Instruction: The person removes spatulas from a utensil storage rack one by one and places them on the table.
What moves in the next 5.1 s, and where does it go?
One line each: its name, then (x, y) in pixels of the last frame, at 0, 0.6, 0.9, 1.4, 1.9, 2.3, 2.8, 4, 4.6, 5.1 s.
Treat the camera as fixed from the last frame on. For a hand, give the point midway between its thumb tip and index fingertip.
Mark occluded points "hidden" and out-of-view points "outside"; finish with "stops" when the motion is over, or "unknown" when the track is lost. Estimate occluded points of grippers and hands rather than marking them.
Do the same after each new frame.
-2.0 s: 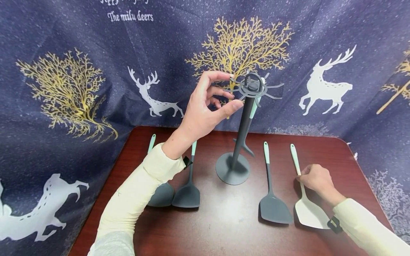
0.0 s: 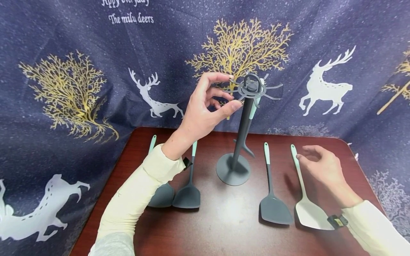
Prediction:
right hand: (300, 151) (296, 147) (293, 146) (287, 146) (279, 143) (272, 139) (264, 134) (253, 126) (251, 125) (250, 128)

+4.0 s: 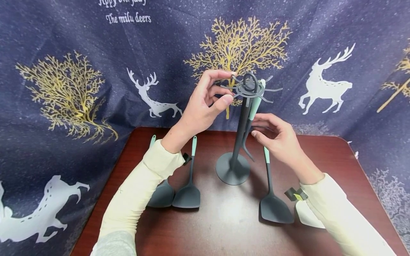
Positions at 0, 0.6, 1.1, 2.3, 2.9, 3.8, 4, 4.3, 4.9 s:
gray spatula with mint-green handle: (247, 130) (248, 130) (248, 130) (250, 130) (252, 130) (254, 129) (254, 129) stops

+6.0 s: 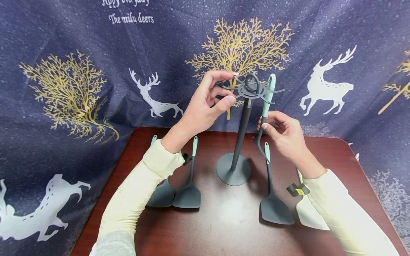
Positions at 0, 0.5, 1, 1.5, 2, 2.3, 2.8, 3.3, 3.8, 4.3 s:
gray spatula with mint-green handle: (262, 127) (267, 126) (275, 125) (290, 128) (305, 130) (314, 130) (326, 133) (333, 137) (340, 142) (340, 149)
right hand: (261, 122) (266, 122) (275, 123) (291, 125) (306, 127) (315, 129) (326, 132) (335, 136) (342, 140) (342, 146)

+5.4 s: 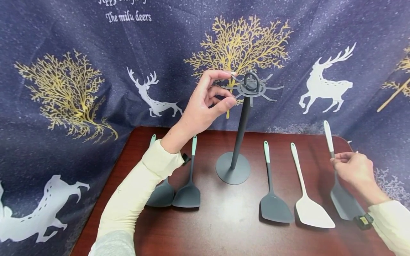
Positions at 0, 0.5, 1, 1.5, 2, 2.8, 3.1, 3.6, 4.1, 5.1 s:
gray spatula with mint-green handle: (334, 161) (332, 166) (331, 169) (327, 173) (327, 175) stops
right hand: (334, 159) (335, 166) (333, 171) (329, 174) (329, 175) (329, 179) (329, 179) (331, 179) (328, 178) (329, 168)

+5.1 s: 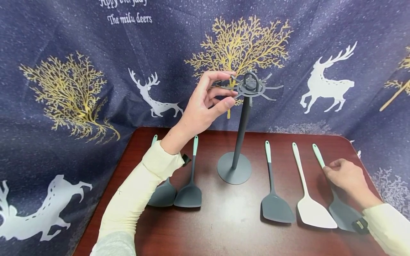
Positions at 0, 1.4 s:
left hand: (229, 87) (215, 98)
right hand: (331, 168) (308, 150)

